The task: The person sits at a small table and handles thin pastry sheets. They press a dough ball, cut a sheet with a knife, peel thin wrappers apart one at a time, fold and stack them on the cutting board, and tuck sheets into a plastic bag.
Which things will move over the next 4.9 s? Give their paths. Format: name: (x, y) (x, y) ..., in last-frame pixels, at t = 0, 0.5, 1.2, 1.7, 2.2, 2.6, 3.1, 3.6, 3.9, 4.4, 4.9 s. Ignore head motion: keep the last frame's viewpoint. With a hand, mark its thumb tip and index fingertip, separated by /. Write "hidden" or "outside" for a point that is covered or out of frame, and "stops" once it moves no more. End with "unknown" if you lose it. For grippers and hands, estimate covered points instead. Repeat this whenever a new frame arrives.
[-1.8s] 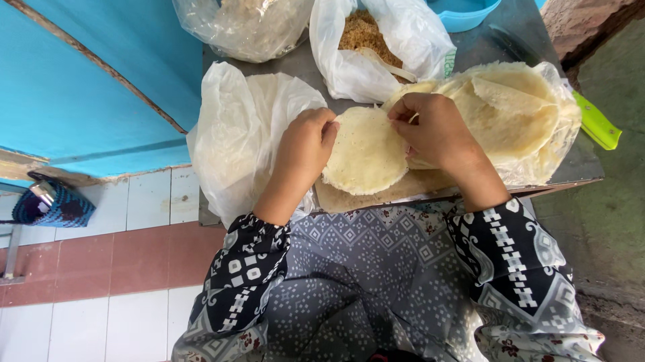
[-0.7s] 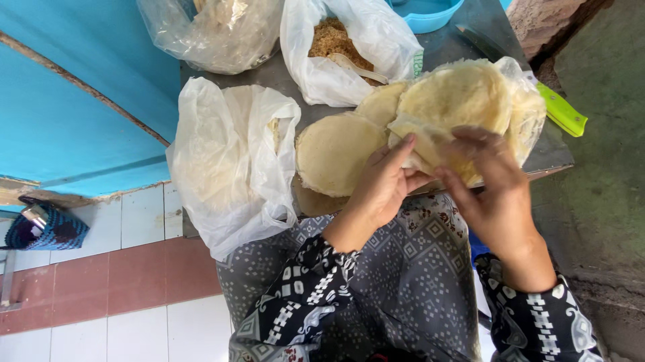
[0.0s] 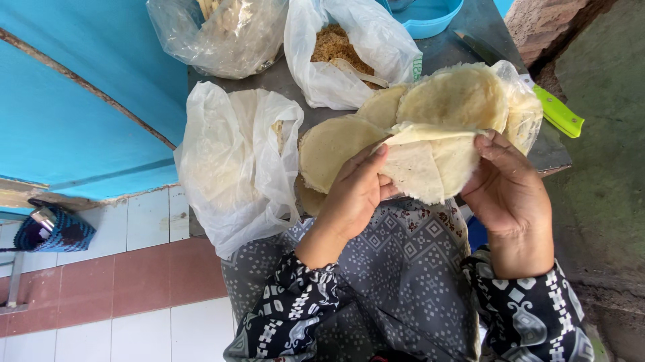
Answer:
thin round pastry wrapper: (408, 167) (366, 176) (295, 181) (296, 164) (305, 141) (308, 147) stops
thin round pastry wrapper: (456, 161) (467, 152) (483, 82) (461, 97) (461, 97) (461, 97) (461, 97) (469, 89) (466, 76) (364, 167) (360, 177)
left hand: (381, 150)/(403, 141) (316, 153)/(351, 148) (321, 156)/(321, 149) (333, 152)/(331, 141) (308, 169)/(315, 163) (314, 194)/(315, 183) (323, 198)/(315, 189) (399, 194)/(396, 185) (410, 167)/(412, 130) (331, 157)/(368, 146) (335, 159)/(377, 160)
right hand: (486, 143)/(476, 129) (527, 126)/(521, 124) (437, 108)/(445, 103) (363, 142)/(353, 133) (363, 160)/(358, 153) (369, 184)/(362, 174) (410, 168)/(408, 156) (465, 130)/(465, 125) (504, 82)/(503, 77) (382, 178)/(368, 160) (379, 189)/(376, 182)

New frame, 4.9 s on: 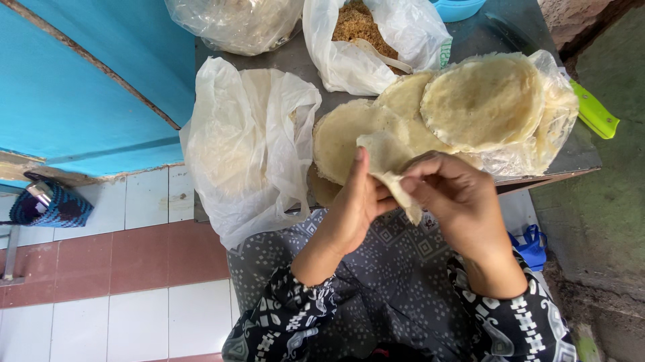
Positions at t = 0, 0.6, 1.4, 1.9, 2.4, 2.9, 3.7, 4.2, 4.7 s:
thin round pastry wrapper: (391, 171) (407, 185) (397, 183) (396, 187) (416, 196) (378, 236) (414, 222) (344, 191) (365, 157)
thin round pastry wrapper: hidden hidden hidden hidden (374, 195) (354, 233) (328, 240) (234, 148) (234, 148)
left hand: (361, 149)/(403, 152) (368, 162)/(384, 150) (377, 173)/(393, 167) (361, 172)/(372, 155) (354, 177)/(359, 179) (346, 220)/(354, 204) (284, 220)/(289, 214) (312, 138)/(285, 94) (335, 147)/(337, 148)
right hand: (408, 184)/(405, 176) (424, 169)/(428, 154) (412, 166)/(421, 156) (428, 168)/(414, 150) (441, 166)/(446, 162) (386, 222)/(370, 203) (451, 195)/(446, 187) (365, 170)/(351, 158) (385, 137)/(389, 138)

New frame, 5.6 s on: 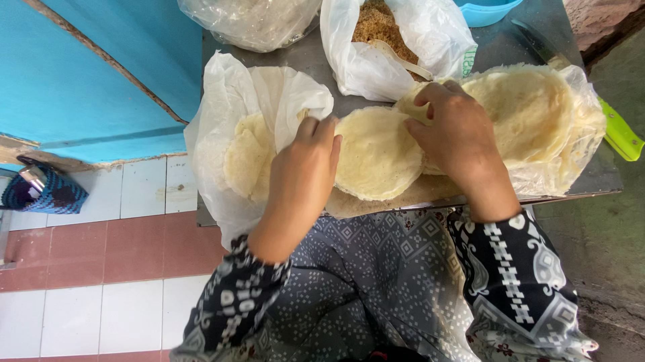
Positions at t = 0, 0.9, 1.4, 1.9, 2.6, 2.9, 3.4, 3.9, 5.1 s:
thin round pastry wrapper: (376, 153) (368, 132) (368, 132) (368, 132) hidden hidden hidden hidden hidden
thin round pastry wrapper: (250, 157) (281, 164) (394, 199) (379, 166) (378, 154) (387, 157) (382, 156) (385, 152) (375, 154)
stack of round pastry wrappers: (516, 113) (516, 113) (516, 113) (516, 113) (516, 113) (516, 113) (516, 113) (516, 113) (479, 149)
left hand: (338, 140)/(331, 125) (282, 142)/(264, 129) (375, 192)/(376, 163) (358, 141)/(355, 143) (353, 112)/(352, 91) (380, 152)/(389, 133) (386, 161)/(391, 136) (402, 182)/(395, 128) (441, 165)/(465, 136)
right hand: (408, 121)/(420, 104) (294, 196)/(302, 160) (386, 163)/(384, 164) (403, 130)/(408, 138) (407, 127)/(417, 123) (424, 160)/(419, 147) (397, 177)/(397, 165) (429, 204)/(426, 189) (488, 214)/(490, 196)

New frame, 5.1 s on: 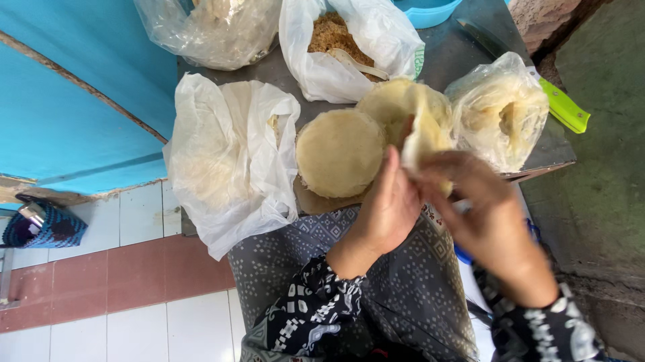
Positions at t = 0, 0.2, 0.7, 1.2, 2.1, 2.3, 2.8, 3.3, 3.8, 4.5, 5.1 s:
stack of round pastry wrappers: (427, 136) (422, 172) (414, 256) (384, 244) (388, 249) (388, 249) (387, 253) (399, 255) (391, 255) (425, 252) (457, 85)
thin round pastry wrapper: hidden hidden hidden hidden hidden hidden hidden hidden hidden (348, 248) (313, 217)
left hand: (388, 153)/(413, 126) (369, 190)/(413, 176) (388, 257)/(399, 236) (350, 260)/(359, 257) (365, 252)/(364, 249) (373, 252)/(368, 233) (367, 251)/(370, 246) (383, 267)/(383, 260) (389, 258)/(391, 246) (307, 241)/(324, 235) (278, 204)/(298, 183)
right hand: (432, 191)/(430, 174) (412, 222)/(416, 199) (414, 263)/(415, 260) (367, 269)/(372, 258) (400, 241)/(397, 240) (390, 262)/(386, 253) (398, 257)/(397, 254) (416, 254)/(406, 245) (395, 274)/(393, 262) (462, 263)/(454, 246) (457, 127)/(447, 103)

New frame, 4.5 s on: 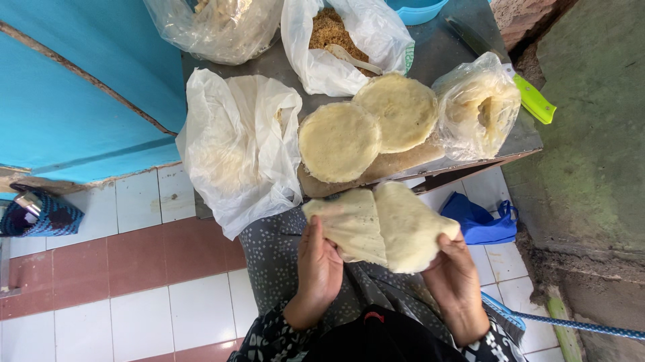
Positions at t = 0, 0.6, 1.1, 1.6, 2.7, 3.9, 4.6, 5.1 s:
stack of round pastry wrappers: (413, 227) (442, 85) (438, 91) stops
thin round pastry wrapper: (348, 225) (311, 194) (310, 174) (375, 209) (359, 212) (312, 148) (315, 132) (321, 141)
thin round pastry wrapper: hidden hidden hidden hidden (312, 224) (232, 131) stops
left hand: (312, 220)/(327, 214) (291, 187)/(306, 170) (292, 164)/(316, 162) (373, 238)/(352, 199) (276, 211)/(284, 193) (312, 155)/(312, 137) (309, 172)/(308, 157) (322, 166)/(320, 163)
right hand: (443, 235)/(437, 222) (440, 121)/(433, 101) (350, 190)/(342, 179) (397, 208)/(374, 204) (393, 195)/(383, 194) (343, 161)/(332, 149) (348, 118)/(352, 112) (349, 165)/(346, 156)

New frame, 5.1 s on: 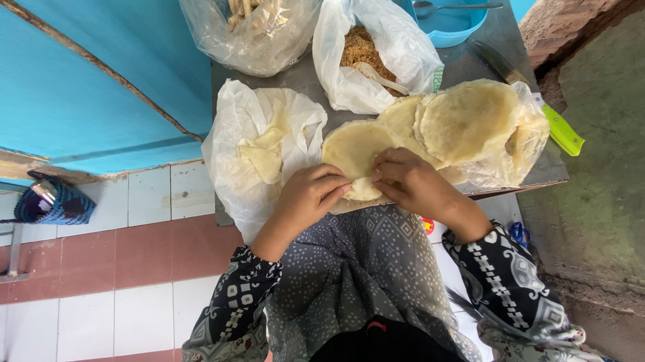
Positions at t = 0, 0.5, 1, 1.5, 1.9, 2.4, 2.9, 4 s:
thin round pastry wrapper: (361, 171) (359, 161) (360, 159) (346, 165) (346, 165) (346, 165) (346, 165) hidden
thin round pastry wrapper: (264, 149) (264, 149) (264, 149) (266, 144) (302, 121) (360, 159) (366, 178) (364, 156)
left hand: (349, 187)/(347, 183) (334, 152)/(332, 140) (330, 140)/(331, 131) (232, 163)/(230, 152) (239, 159)/(236, 144) (343, 159)/(343, 150) (371, 165)/(368, 153) (338, 133)/(338, 109)
right hand: (376, 188)/(374, 178) (380, 128)/(377, 122) (380, 125)/(382, 123) (279, 176)/(262, 164) (329, 101)/(322, 105) (370, 149)/(370, 136) (380, 167)/(372, 150) (387, 126)/(392, 125)

